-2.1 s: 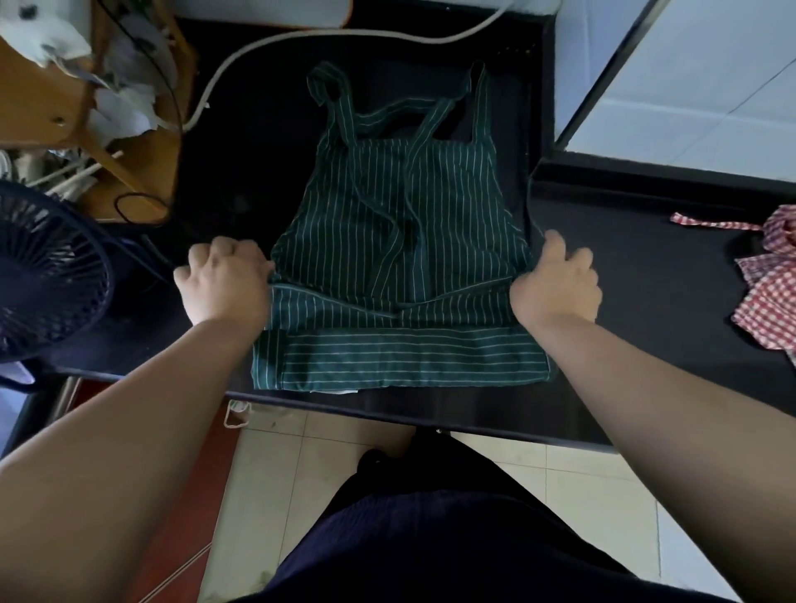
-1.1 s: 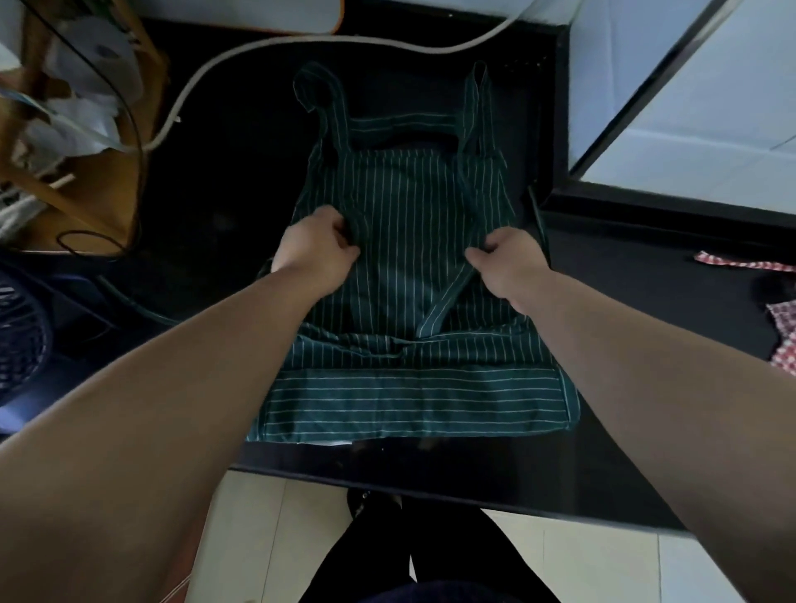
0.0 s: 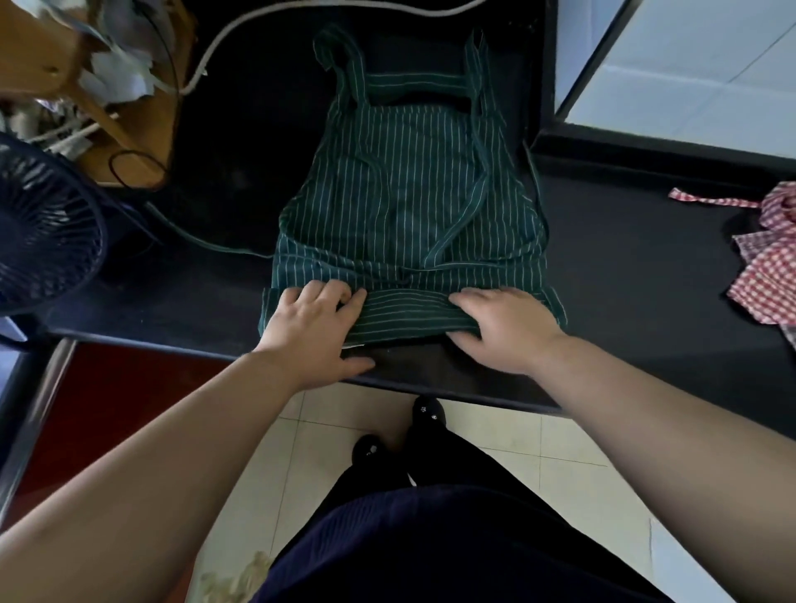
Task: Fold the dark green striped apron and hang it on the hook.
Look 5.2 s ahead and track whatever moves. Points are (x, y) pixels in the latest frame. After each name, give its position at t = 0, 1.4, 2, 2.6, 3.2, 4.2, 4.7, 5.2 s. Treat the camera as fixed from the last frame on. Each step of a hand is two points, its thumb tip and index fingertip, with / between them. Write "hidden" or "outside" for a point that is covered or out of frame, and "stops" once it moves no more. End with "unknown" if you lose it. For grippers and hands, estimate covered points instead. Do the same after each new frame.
dark green striped apron: (410, 236) (413, 272) (413, 271) (413, 293) (415, 289) (404, 292) (390, 295) (399, 265)
left hand: (375, 352)/(365, 277) (360, 294)/(357, 260) (359, 311)/(364, 287) (390, 339)/(360, 259) (424, 338)/(428, 284) (340, 281)/(321, 237) (318, 305)/(276, 288) (313, 292)/(330, 259)
right hand: (443, 326)/(441, 288) (501, 303)/(476, 263) (474, 295)/(477, 284) (447, 336)/(460, 263) (433, 342)/(435, 277) (468, 285)/(461, 249) (439, 301)/(417, 264) (484, 296)/(465, 273)

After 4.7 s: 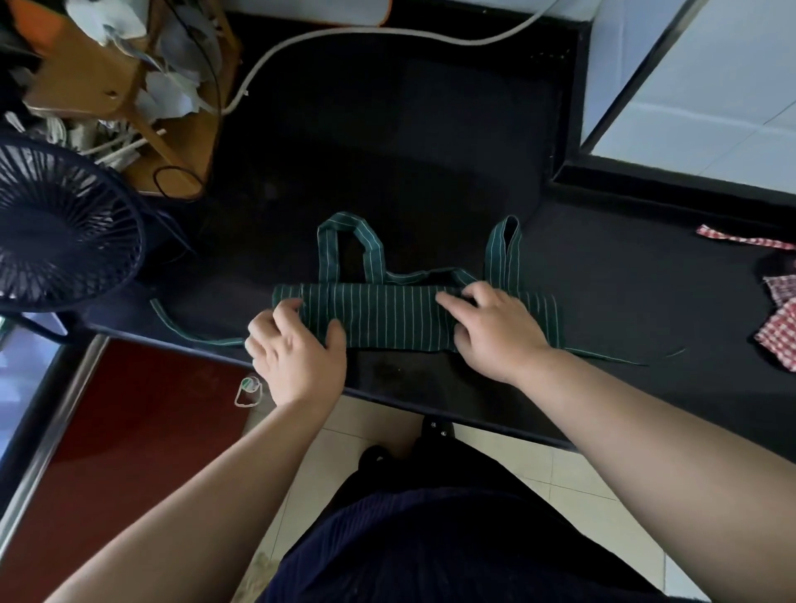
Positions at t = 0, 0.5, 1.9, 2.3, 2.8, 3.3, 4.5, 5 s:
dark green striped apron: (404, 315) (415, 286) (416, 299) (426, 292) (471, 290) (457, 283) stops
left hand: (334, 320)/(295, 301) (331, 307)/(349, 277) (325, 294)/(247, 302) (372, 299)/(359, 263) (445, 306)/(401, 252) (434, 292)/(397, 246) (444, 246)/(455, 249) (461, 260)/(468, 271)
right hand: (452, 324)/(433, 286) (497, 322)/(480, 298) (439, 313)/(459, 291) (439, 310)/(456, 285) (534, 292)/(606, 321) (513, 289)/(514, 258) (473, 254)/(458, 269) (474, 253)/(457, 278)

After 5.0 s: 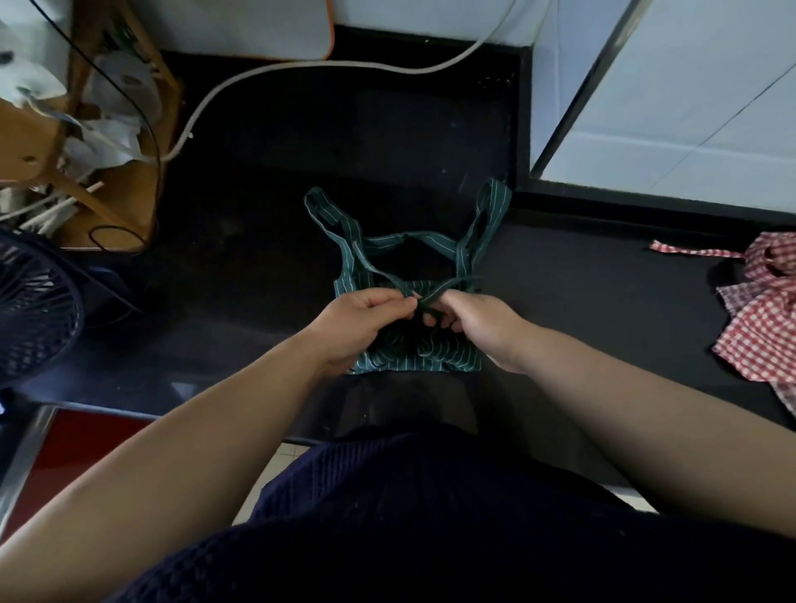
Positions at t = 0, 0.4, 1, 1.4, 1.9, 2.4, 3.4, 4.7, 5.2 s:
dark green striped apron: (414, 329) (407, 329) (408, 330) (410, 341) (413, 349) (427, 344) (422, 339) (421, 354) (419, 322)
left hand: (416, 301)/(423, 312) (411, 296)/(410, 308) (393, 304)/(387, 315) (352, 324)/(358, 332) (330, 304)/(343, 314) (414, 346)/(391, 336) (407, 329)/(414, 326) (385, 382)/(385, 352) (389, 332)/(381, 292)
right hand: (428, 291)/(413, 318) (413, 304)/(421, 328) (416, 301)/(450, 311) (456, 315)/(483, 344) (475, 318)/(500, 341) (445, 331)/(479, 352) (436, 348)/(460, 375) (487, 371)/(456, 351) (438, 364)/(446, 310)

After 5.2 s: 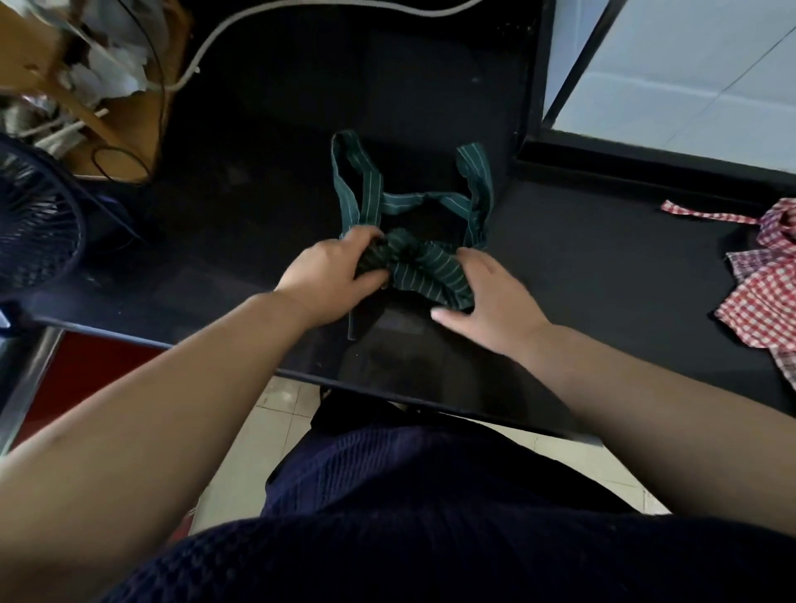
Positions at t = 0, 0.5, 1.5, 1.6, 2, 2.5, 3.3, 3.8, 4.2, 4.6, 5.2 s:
dark green striped apron: (417, 265) (394, 246) (373, 227) (371, 228) (366, 237) (368, 242) (377, 246) (368, 247) (364, 251) (365, 246) (370, 239)
left hand: (386, 272)/(381, 233) (385, 228)/(326, 190) (323, 199)/(339, 193) (326, 208)/(343, 200) (334, 206)/(340, 206) (344, 210)/(349, 206) (361, 239)/(363, 204) (355, 216)/(369, 220) (358, 220)/(369, 227) (364, 214)/(362, 227) (363, 224)/(374, 208)
right hand: (433, 308)/(445, 256) (403, 225)/(406, 231) (390, 209)/(406, 192) (387, 208)/(397, 208) (393, 232)/(386, 225) (376, 223)/(376, 230) (364, 210)/(351, 217) (355, 219)/(373, 244) (356, 217)/(375, 246) (358, 233)/(392, 245) (363, 205)/(366, 212)

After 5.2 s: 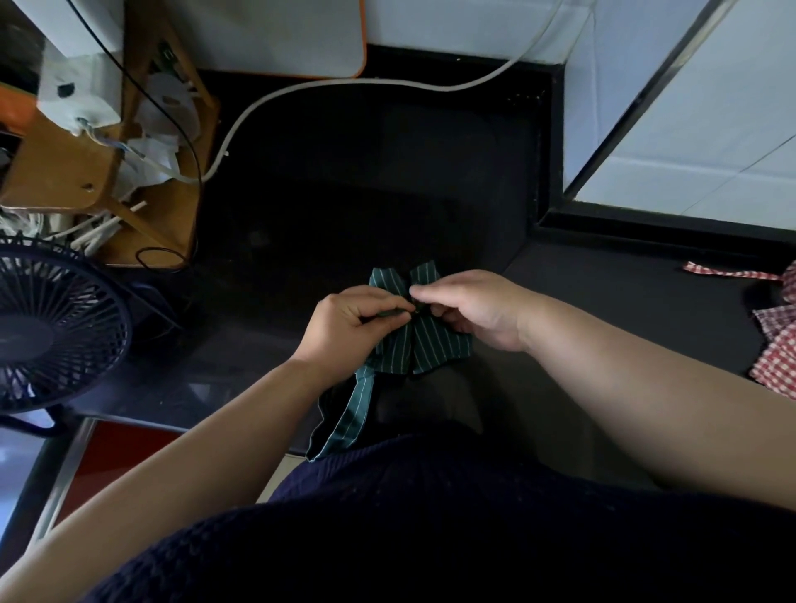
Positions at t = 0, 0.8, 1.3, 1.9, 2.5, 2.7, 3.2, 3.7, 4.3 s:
dark green striped apron: (413, 329) (412, 309) (410, 307) (413, 312) (407, 297) (409, 305) (404, 329) (396, 336) (396, 335)
left hand: (406, 315)/(418, 304) (352, 294)/(360, 295) (365, 261)/(375, 266) (400, 292)/(402, 278) (390, 284)/(383, 281) (384, 290)/(382, 287) (381, 305)/(393, 304) (392, 319)/(390, 324) (382, 310)/(387, 310)
right hand: (404, 297)/(406, 301) (440, 278)/(458, 299) (429, 271)/(431, 291) (424, 292)/(412, 290) (410, 275)/(404, 266) (406, 270)/(398, 264) (402, 313)/(391, 310) (392, 314)/(392, 297) (391, 307)/(396, 300)

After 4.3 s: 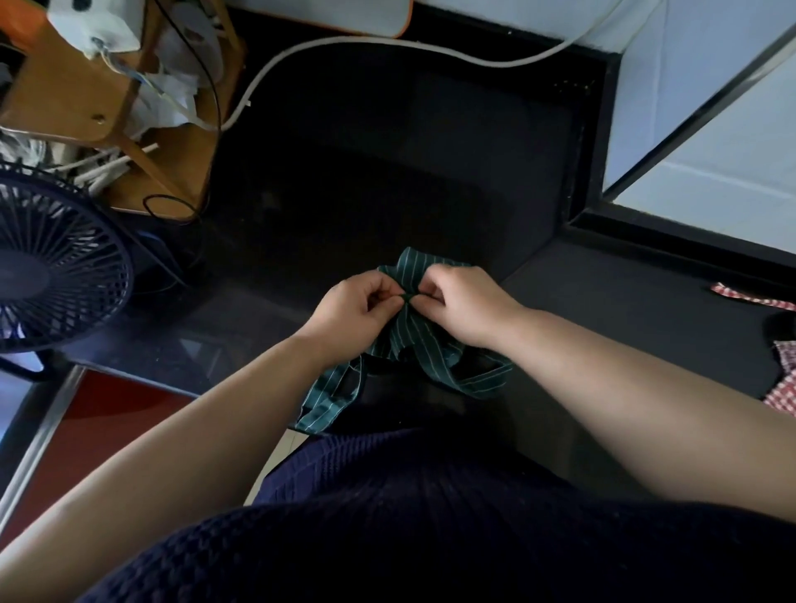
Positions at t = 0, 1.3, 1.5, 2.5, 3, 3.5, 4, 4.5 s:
dark green striped apron: (410, 321) (428, 304) (436, 303) (493, 295) (509, 437) outside outside hidden
left hand: (399, 292)/(405, 294) (391, 271)/(391, 268) (416, 270)/(410, 280) (475, 349)/(465, 307) (498, 406)/(495, 416) outside outside unknown
right hand: (408, 291)/(414, 284) (460, 278)/(464, 291) (467, 283)/(469, 297) (513, 362)/(520, 360) (540, 418)/(554, 428) outside outside unknown

